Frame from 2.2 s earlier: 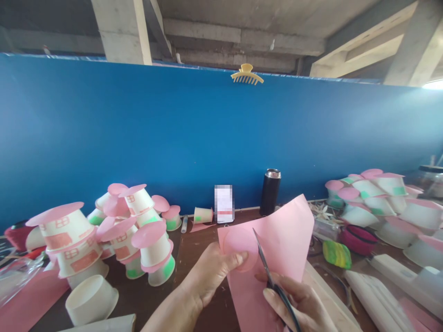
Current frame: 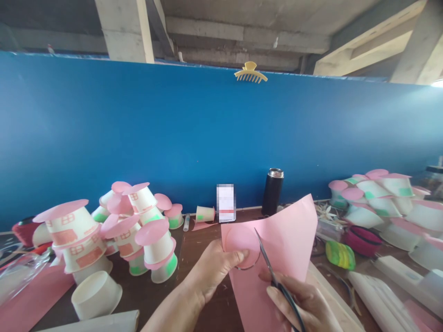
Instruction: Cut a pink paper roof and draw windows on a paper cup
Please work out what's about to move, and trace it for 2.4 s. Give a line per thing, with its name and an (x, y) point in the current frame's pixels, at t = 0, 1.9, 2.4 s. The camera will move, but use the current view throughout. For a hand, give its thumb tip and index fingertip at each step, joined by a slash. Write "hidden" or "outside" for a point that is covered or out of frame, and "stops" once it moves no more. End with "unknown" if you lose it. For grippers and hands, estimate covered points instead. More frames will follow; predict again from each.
pink paper sheet: (274, 257) (258, 249) hidden
black-handled scissors: (276, 280) hidden (227, 263)
pink paper circle: (243, 246) (228, 233) hidden
left hand: (251, 252)/(256, 248) (233, 229)/(235, 231) unknown

